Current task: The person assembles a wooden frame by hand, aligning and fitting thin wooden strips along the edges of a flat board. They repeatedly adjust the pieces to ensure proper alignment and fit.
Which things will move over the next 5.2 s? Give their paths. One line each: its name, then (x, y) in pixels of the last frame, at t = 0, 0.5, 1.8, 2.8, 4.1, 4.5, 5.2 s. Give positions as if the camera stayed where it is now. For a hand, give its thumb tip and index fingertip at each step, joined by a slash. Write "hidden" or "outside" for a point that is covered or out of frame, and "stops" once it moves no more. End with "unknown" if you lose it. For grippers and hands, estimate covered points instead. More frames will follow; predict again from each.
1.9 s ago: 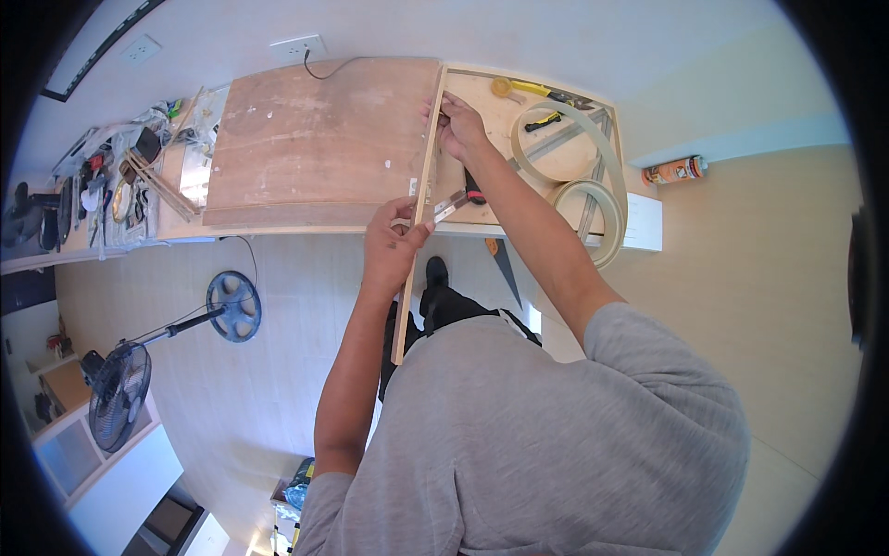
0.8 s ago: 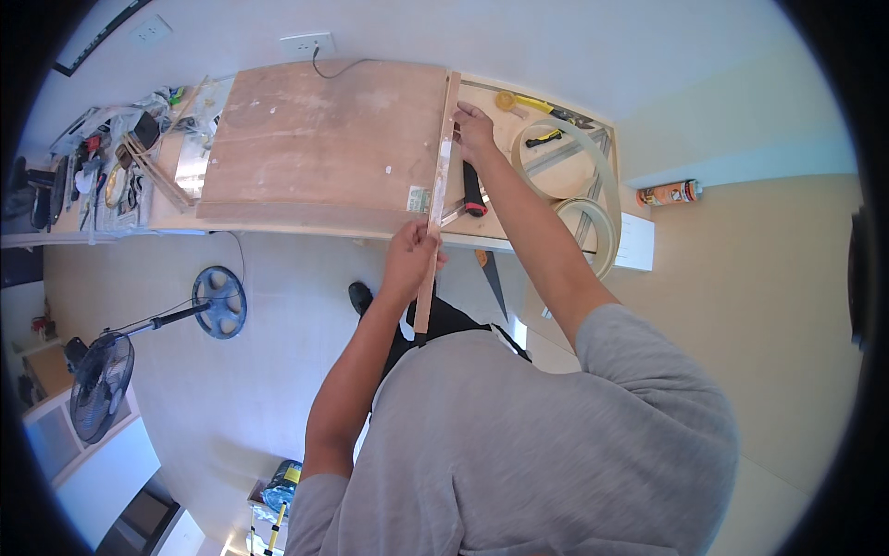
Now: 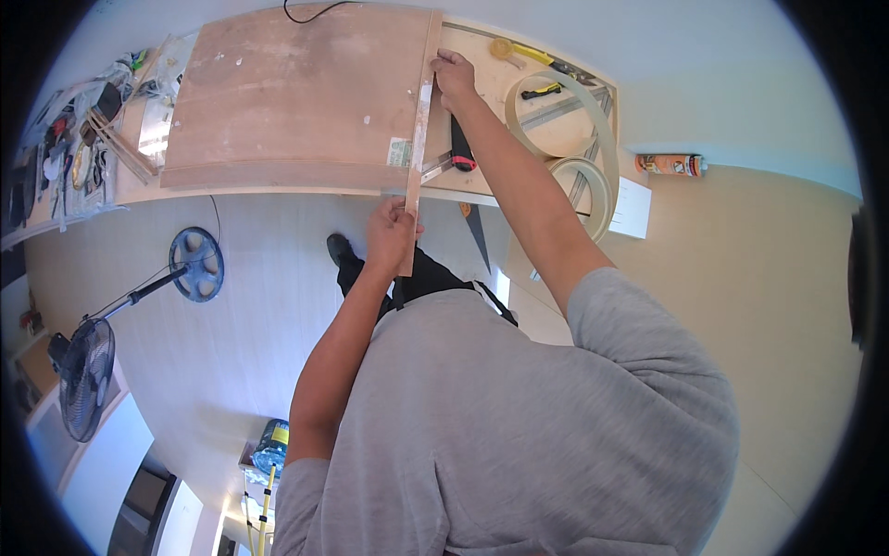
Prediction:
thin wooden strip with white label: (421, 122) (418, 123) (403, 125) stops
left hand: (410, 212)/(411, 204) (410, 211)/(410, 207) (390, 221)/(394, 216) (387, 221)/(390, 216) (326, 187)/(326, 196) (384, 214)/(382, 212) (388, 215)/(386, 212)
right hand: (429, 60)/(432, 53) (425, 67)/(423, 65) (407, 105)/(411, 96) (403, 107)/(410, 97) (403, 185)/(404, 172) stops

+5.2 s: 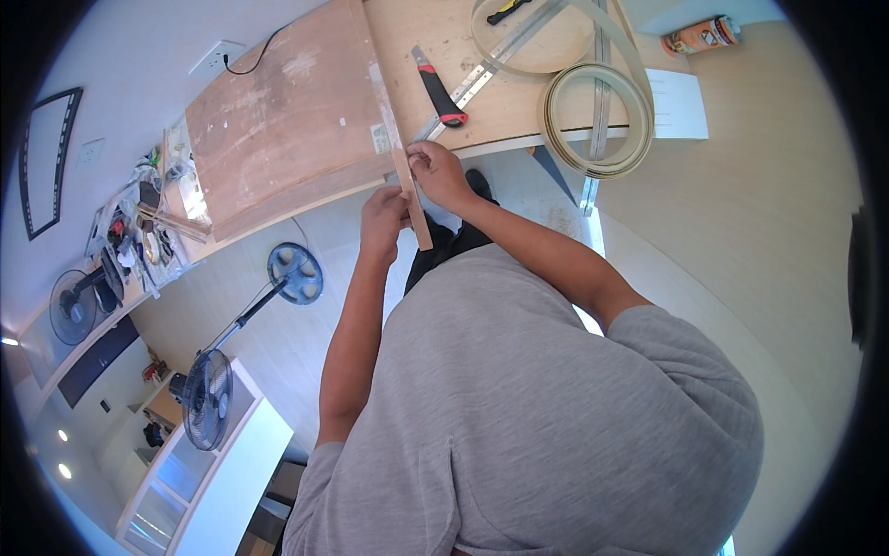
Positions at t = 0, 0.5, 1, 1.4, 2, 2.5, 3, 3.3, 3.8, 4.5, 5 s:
thin wooden strip with white label: (385, 106) (382, 100) (383, 103) (383, 103) (383, 103) (383, 103) (383, 103) (383, 103) (383, 103) (383, 103) (409, 96)
plain flat wooden strip: (296, 195) (296, 195) (296, 195) (294, 193) (297, 197) (300, 195) (306, 195) (305, 197) (305, 196) (308, 199) (314, 200)
left hand: (405, 195)/(406, 191) (354, 220)/(356, 218) (243, 240)/(239, 240) (240, 218)/(237, 215) (238, 224)/(240, 220) (240, 228)/(243, 225) (246, 228)/(249, 226) (244, 233)/(247, 230) (244, 232)/(250, 228) (240, 235)/(245, 231) (231, 237)/(235, 235)
right hand: (414, 159)/(410, 153) (384, 156)/(373, 139) (309, 203)/(289, 184) (310, 193)/(289, 179) (312, 197)/(292, 186) (315, 201)/(297, 190) (321, 200)/(301, 188) (322, 201)/(302, 189) (320, 202)/(300, 190) (324, 211)/(309, 185) (441, 157)/(458, 134)

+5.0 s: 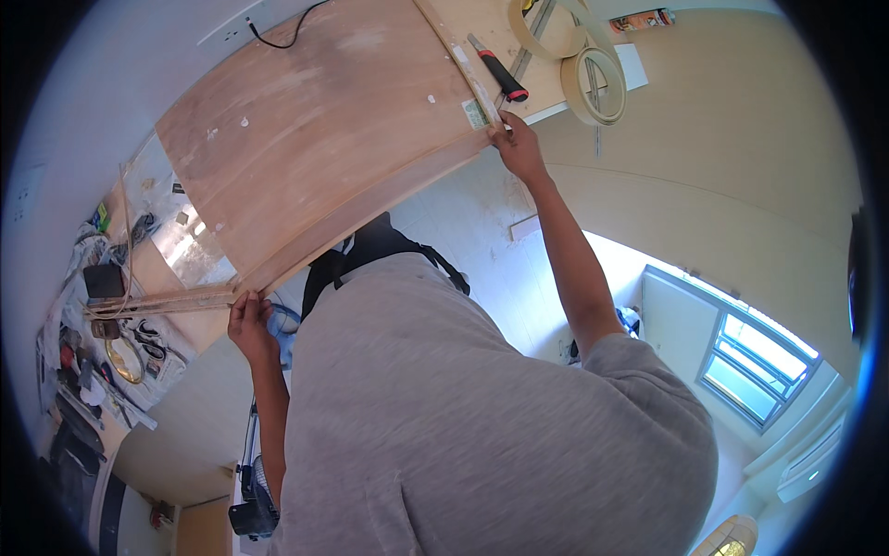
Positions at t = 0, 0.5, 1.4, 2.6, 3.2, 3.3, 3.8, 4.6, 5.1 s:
thin wooden strip with white label: (471, 78) (494, 59) stops
left hand: (251, 293)/(250, 291) (247, 300)/(246, 296) (261, 309)/(261, 305) (256, 310)/(255, 306) (256, 307)/(254, 301) (256, 307)/(254, 301) (253, 307)/(254, 302) (252, 305)/(252, 301) (259, 295)/(259, 293)
right hand: (495, 132)/(503, 110) (525, 97)/(529, 82) (498, 133)/(501, 129) (498, 138)/(500, 132) (496, 135)/(499, 130) (496, 135)/(500, 130) (494, 139)/(500, 133) (490, 139)/(496, 134) (496, 129)/(501, 126)

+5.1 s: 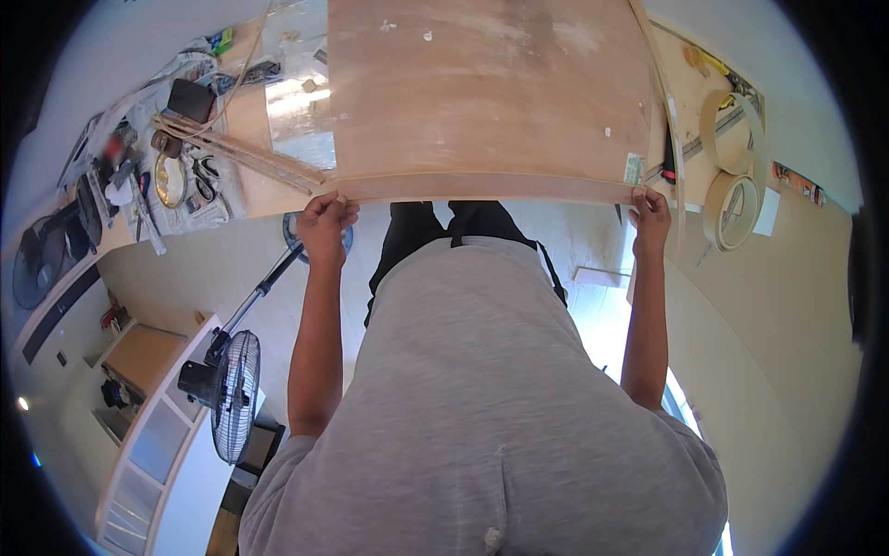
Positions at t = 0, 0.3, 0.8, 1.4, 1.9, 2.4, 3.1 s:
left hand: (341, 197)/(341, 195) (340, 194)/(339, 191) (338, 191)/(338, 188) (344, 189)/(344, 188) (347, 192)/(348, 187) (359, 187)/(358, 187) (361, 191)/(361, 189)
right hand: (635, 189)/(640, 189) (622, 191)/(625, 182) (503, 188)/(511, 172) (406, 200)/(396, 186) (411, 195)/(400, 183) (419, 197)/(406, 186) (422, 200)/(407, 187)

